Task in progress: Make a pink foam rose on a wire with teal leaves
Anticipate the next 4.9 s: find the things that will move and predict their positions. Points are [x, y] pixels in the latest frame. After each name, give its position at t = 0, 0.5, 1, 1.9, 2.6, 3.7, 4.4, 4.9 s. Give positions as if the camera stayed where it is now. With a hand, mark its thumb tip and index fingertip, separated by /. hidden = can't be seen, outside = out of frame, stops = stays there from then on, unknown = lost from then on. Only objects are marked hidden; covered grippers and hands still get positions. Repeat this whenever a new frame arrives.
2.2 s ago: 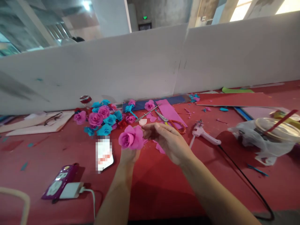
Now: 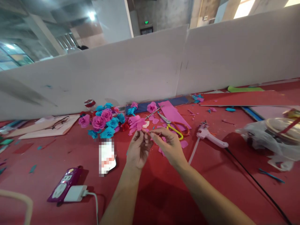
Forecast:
pink foam rose on a wire: [136, 124] [150, 125] [154, 123] [151, 125] [144, 126] [144, 125] [142, 132] [145, 131]
left hand: [145, 131]/[143, 132] [155, 134]/[153, 135] [158, 136]/[159, 136] [152, 134]/[153, 133] [143, 127]/[144, 126] [140, 123]/[142, 126] [143, 128]/[143, 127] [145, 129]/[147, 129]
right hand: [152, 134]/[149, 133] [154, 132]/[153, 132] [158, 130]/[156, 133] [153, 132]/[155, 136] [139, 130]/[140, 125] [155, 125]/[153, 118] [150, 133]/[149, 130] [156, 131]/[155, 132]

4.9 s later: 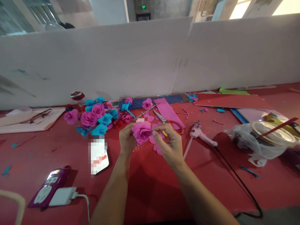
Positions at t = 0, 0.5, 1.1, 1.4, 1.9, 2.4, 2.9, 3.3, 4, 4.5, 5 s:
pink foam rose on a wire: [142, 132] [142, 130] [143, 132] [144, 132] [145, 133] [150, 135] [151, 136] [149, 135] [147, 134] [146, 133] [145, 133]
left hand: [142, 129]/[143, 129] [142, 129]/[143, 127] [143, 129]/[145, 128] [143, 129]/[145, 128] [145, 130]/[147, 130] [148, 131]/[151, 133] [148, 132]/[152, 133] [148, 132]/[151, 133] [147, 131]/[149, 131] [145, 131]/[146, 130] [145, 131]/[146, 131]
right hand: [155, 132]/[153, 134] [156, 134]/[154, 134] [157, 134]/[156, 135] [156, 135]/[155, 136] [157, 134]/[156, 134] [158, 135]/[157, 137] [159, 132]/[159, 136] [158, 133]/[157, 137] [160, 132]/[160, 126] stops

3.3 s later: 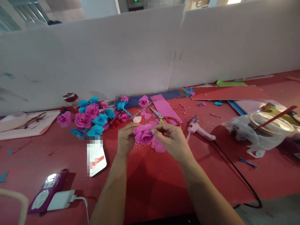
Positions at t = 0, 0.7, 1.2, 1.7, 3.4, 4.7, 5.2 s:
pink foam rose on a wire: [144, 134] [142, 132] [140, 132] [139, 132] [132, 130] [137, 125] [139, 126]
left hand: [143, 130]/[146, 131] [142, 130]/[144, 130] [140, 130]/[141, 129] [141, 130]/[141, 130] [136, 126]/[132, 133] [137, 128]/[135, 123] [137, 129]/[137, 123]
right hand: [153, 131]/[152, 135] [154, 130]/[154, 124] [153, 133]/[154, 125] [153, 131]/[154, 123] [155, 128]/[155, 126] [148, 130]/[146, 131] [151, 127]/[151, 128]

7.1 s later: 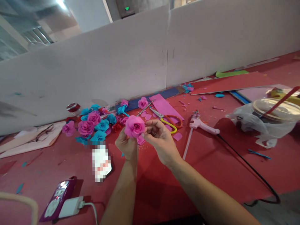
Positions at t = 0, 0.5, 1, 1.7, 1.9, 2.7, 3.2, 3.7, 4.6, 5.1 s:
left hand: [135, 129]/[132, 126] [138, 129]/[136, 125] [139, 129]/[137, 126] [137, 129]/[136, 130] [137, 129]/[136, 129] [137, 129]/[135, 129] [138, 129]/[137, 129] [141, 129]/[139, 126] [140, 129]/[138, 126] [137, 130]/[136, 124]
right hand: [142, 134]/[147, 125] [147, 126]/[145, 128] [148, 125]/[149, 129] [145, 132]/[146, 131] [143, 133]/[145, 132] [145, 134]/[145, 132] [148, 125]/[147, 130] [148, 124]/[148, 129] [146, 128]/[147, 130] [151, 128]/[152, 128]

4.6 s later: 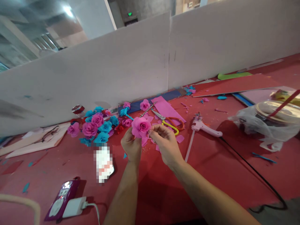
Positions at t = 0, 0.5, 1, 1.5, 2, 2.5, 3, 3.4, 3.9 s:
left hand: [142, 131]/[140, 127] [140, 131]/[138, 126] [139, 132]/[138, 128] [138, 132]/[138, 129] [145, 133]/[145, 130] [141, 131]/[142, 134] [138, 133]/[140, 134] stops
right hand: [148, 130]/[149, 131] [153, 130]/[154, 130] [149, 130]/[149, 136] [152, 129]/[153, 134] [152, 127]/[152, 134] [154, 126]/[154, 132] [151, 128]/[152, 135] [151, 132]/[151, 134] [150, 133]/[151, 136]

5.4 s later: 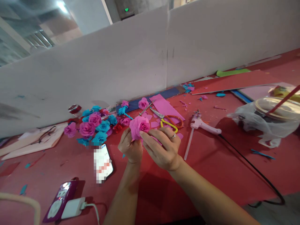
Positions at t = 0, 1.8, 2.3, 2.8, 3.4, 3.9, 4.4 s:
pink foam rose on a wire: [140, 128] hidden [109, 125] [112, 112] [130, 126] [129, 128] [125, 128]
right hand: [147, 138]/[139, 137] [146, 131]/[145, 133] [138, 135]/[134, 136] [145, 133]/[143, 133] [135, 143]/[136, 148] [136, 144]/[138, 149] [135, 145]/[139, 151]

